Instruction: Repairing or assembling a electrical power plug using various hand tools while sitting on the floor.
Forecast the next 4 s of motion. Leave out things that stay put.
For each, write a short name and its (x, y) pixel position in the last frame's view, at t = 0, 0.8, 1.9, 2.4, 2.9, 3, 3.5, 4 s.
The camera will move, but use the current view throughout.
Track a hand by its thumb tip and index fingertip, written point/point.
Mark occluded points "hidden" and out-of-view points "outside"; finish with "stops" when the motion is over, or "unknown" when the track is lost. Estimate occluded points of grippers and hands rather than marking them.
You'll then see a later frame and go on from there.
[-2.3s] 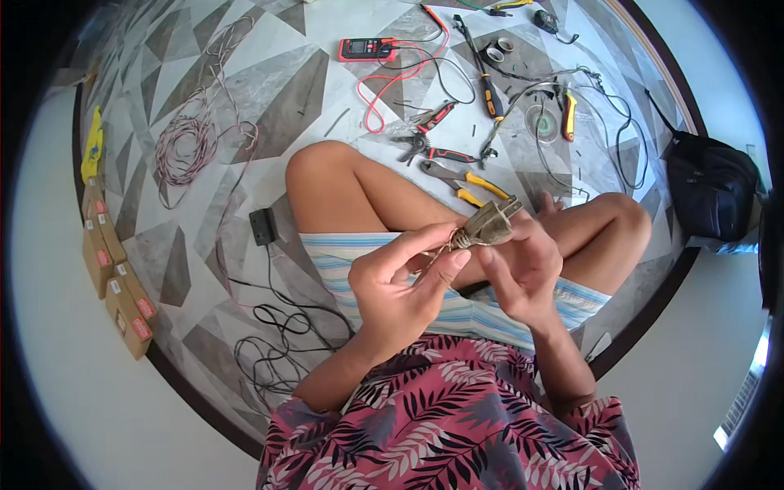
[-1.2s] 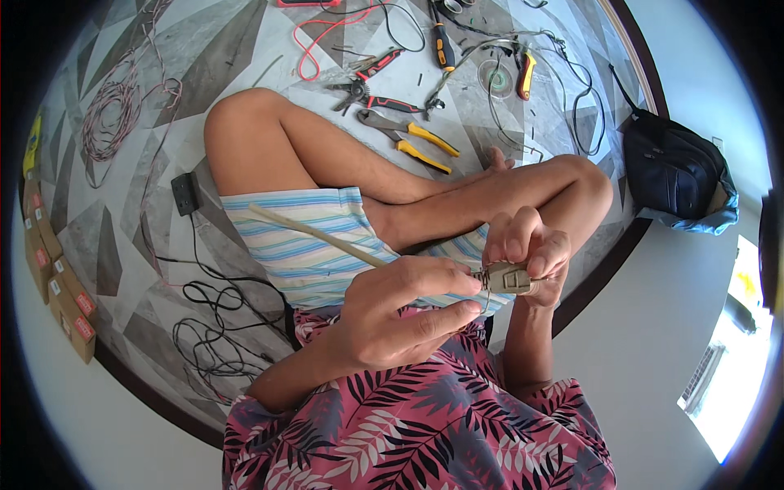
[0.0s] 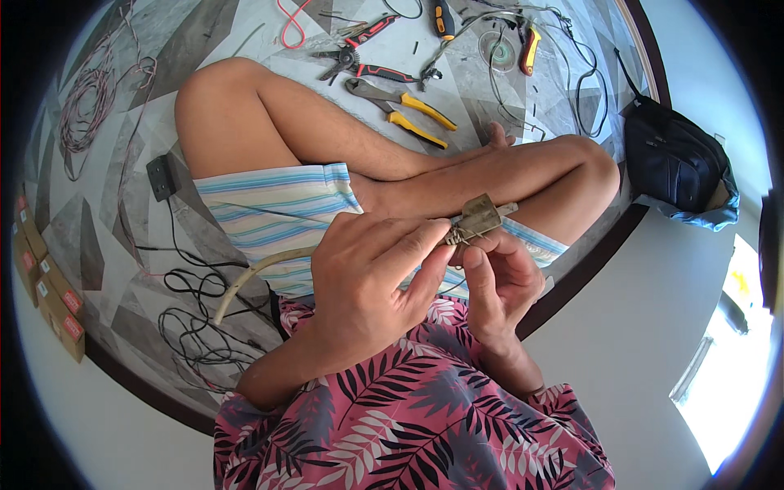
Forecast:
beige power plug with short cord: (473, 220) (464, 239) (436, 209) (444, 208) (424, 180) (432, 192) (370, 142) (386, 151)
thin twisted wire tie: (463, 251) (449, 263) (443, 230) (441, 231) (418, 219) (443, 216) (408, 168) (411, 153)
left hand: (439, 251)/(441, 221) (426, 259)/(432, 230) (400, 225)/(408, 205) (418, 229)/(420, 213) (407, 209)/(396, 198) (412, 218)/(397, 211) (368, 173)/(357, 166) (395, 189)/(384, 150)
right hand: (467, 252)/(468, 248) (471, 252)/(466, 212) (471, 241)/(470, 266) (462, 244)/(456, 262) (444, 249)/(444, 242) (461, 239)/(462, 235) (493, 235)/(475, 232) (441, 202)/(452, 185)

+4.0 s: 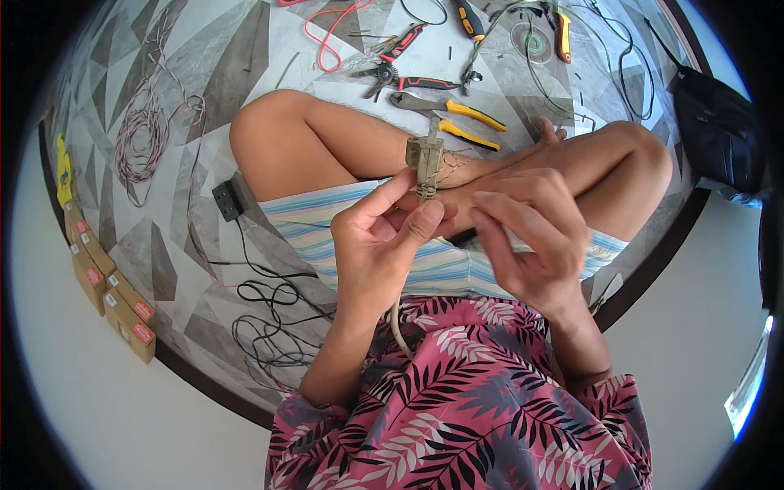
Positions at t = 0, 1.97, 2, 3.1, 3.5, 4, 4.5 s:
beige power plug with short cord: (428, 165) (354, 135) (356, 134) (353, 142) (358, 137) (374, 130) (392, 135)
thin twisted wire tie: (452, 164) (383, 131) (385, 130) (392, 148) (422, 153) (401, 139) (415, 140)
yellow-handled cutting pliers: (447, 116) (484, 163) (485, 162) (492, 123) (456, 118) stops
left hand: (439, 202)/(428, 163) (361, 177)/(378, 144) (363, 177)/(379, 145) (350, 178)/(368, 149) (349, 178)/(378, 146) (383, 174)/(383, 142) (397, 177)/(390, 141)
right hand: (484, 210)/(489, 194) (558, 218)/(529, 173) (558, 218)/(531, 174) (478, 188)/(469, 186) (488, 142)/(490, 132) (463, 128)/(454, 107) (422, 166)/(418, 145)

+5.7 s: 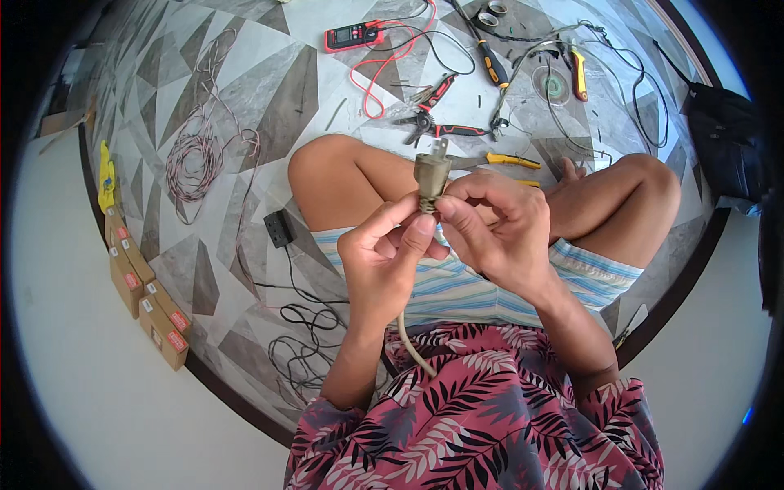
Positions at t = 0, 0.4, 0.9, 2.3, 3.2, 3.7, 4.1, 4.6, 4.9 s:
beige power plug with short cord: (430, 181) (475, 223) (374, 233) (422, 270) (336, 246) (360, 160) (356, 154) (353, 149) (376, 163)
yellow and black utility knife: hidden hidden hidden hidden outside outside outside hidden (467, 49)
left hand: (430, 218)/(427, 190) (464, 254)/(452, 220) (339, 188)/(342, 183) (414, 297)/(448, 296) (290, 187)/(328, 171) (351, 156)/(376, 163) (348, 168)/(368, 173) (345, 147)/(360, 160) (399, 145)/(395, 135)
right hand: (439, 212)/(449, 202) (479, 132)/(477, 135) (442, 302)/(433, 266) (424, 298)/(411, 271) (431, 68)/(432, 59) outside outside unknown

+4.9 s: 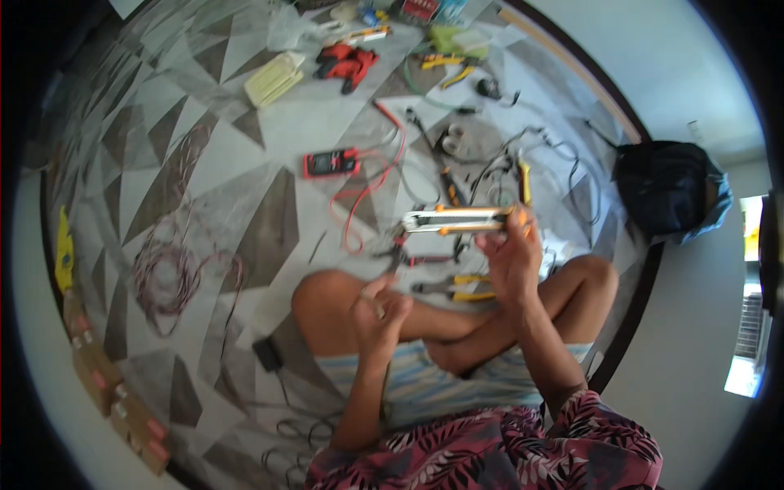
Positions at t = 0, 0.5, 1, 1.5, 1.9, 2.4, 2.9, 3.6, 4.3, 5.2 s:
beige power plug with short cord: (380, 310) (422, 334) (438, 341) (446, 351) (446, 357) (453, 363) (464, 374) (483, 378) (490, 387) (487, 380)
yellow and black utility knife: (463, 220) (452, 339) (478, 353) (480, 356) (481, 365) (481, 365) (525, 357) (547, 349) (553, 347) (558, 360)
left hand: (400, 295)/(391, 282) (443, 329)/(446, 311) (453, 342)/(463, 313) (459, 352)/(469, 325) (458, 358)/(471, 332) (468, 364)/(473, 338) (477, 378)/(476, 336) (493, 377)/(489, 365) (505, 391)/(496, 369) (483, 379)/(478, 361)
right hand: (516, 216)/(515, 207) (463, 359)/(451, 338) (482, 371)/(461, 352) (484, 371)/(466, 350) (489, 376)/(466, 360) (487, 374)/(472, 370) (514, 363)/(502, 350) (510, 374)/(515, 349) (513, 381)/(514, 355) (488, 384)/(500, 363)

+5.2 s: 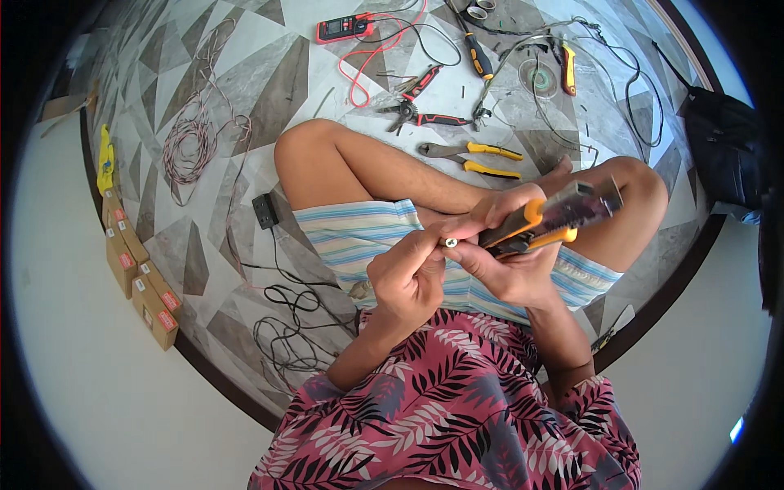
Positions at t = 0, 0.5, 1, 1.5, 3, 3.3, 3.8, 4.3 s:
beige power plug with short cord: (448, 243) (433, 228) (432, 239) (432, 241) (434, 252) (437, 254) (435, 260) (433, 249)
yellow and black utility knife: (545, 220) (498, 244) (474, 280) (472, 279) (480, 292) stops
left hand: (444, 241)/(447, 216) (427, 231)/(433, 210) (432, 246)/(434, 220) (434, 248)/(433, 220) (432, 246)/(437, 232) (434, 247)/(437, 231) (425, 250)/(434, 237) (432, 247)/(437, 232)
right hand: (446, 247)/(463, 214) (499, 281)/(493, 244) (474, 311)/(476, 274) (469, 309)/(475, 274) (476, 326)/(486, 287) (478, 327)/(489, 289) stops

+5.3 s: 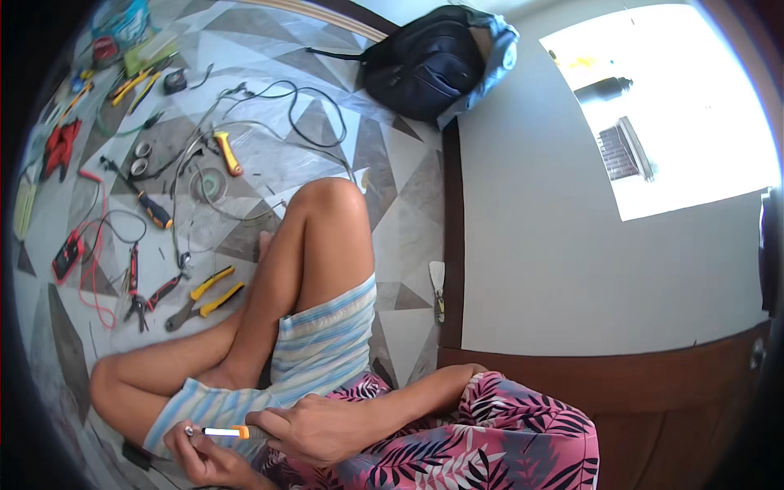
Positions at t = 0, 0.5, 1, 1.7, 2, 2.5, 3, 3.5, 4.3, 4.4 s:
beige power plug with short cord: (191, 432) (204, 386) (202, 384) (205, 384) (210, 383) (208, 384) (208, 383) (213, 390) stops
yellow and black utility knife: (229, 432) (289, 376) (273, 387) (271, 378) (267, 380) (270, 381) (275, 378) (283, 380) (289, 376) (289, 374)
left hand: (188, 426)/(179, 410) (202, 390)/(203, 377) (202, 391)/(201, 374) (205, 388)/(200, 373) (212, 386)/(200, 374) (210, 385)/(196, 374) (210, 384)/(195, 373) (208, 387)/(196, 381) (212, 388)/(203, 378) (213, 387)/(202, 378)
right hand: (281, 443)/(254, 409) (300, 409)/(284, 379) (284, 404)/(272, 398) (295, 416)/(275, 382) (290, 413)/(271, 377) (294, 412)/(274, 377) (299, 408)/(278, 373) (308, 407)/(283, 373) stops

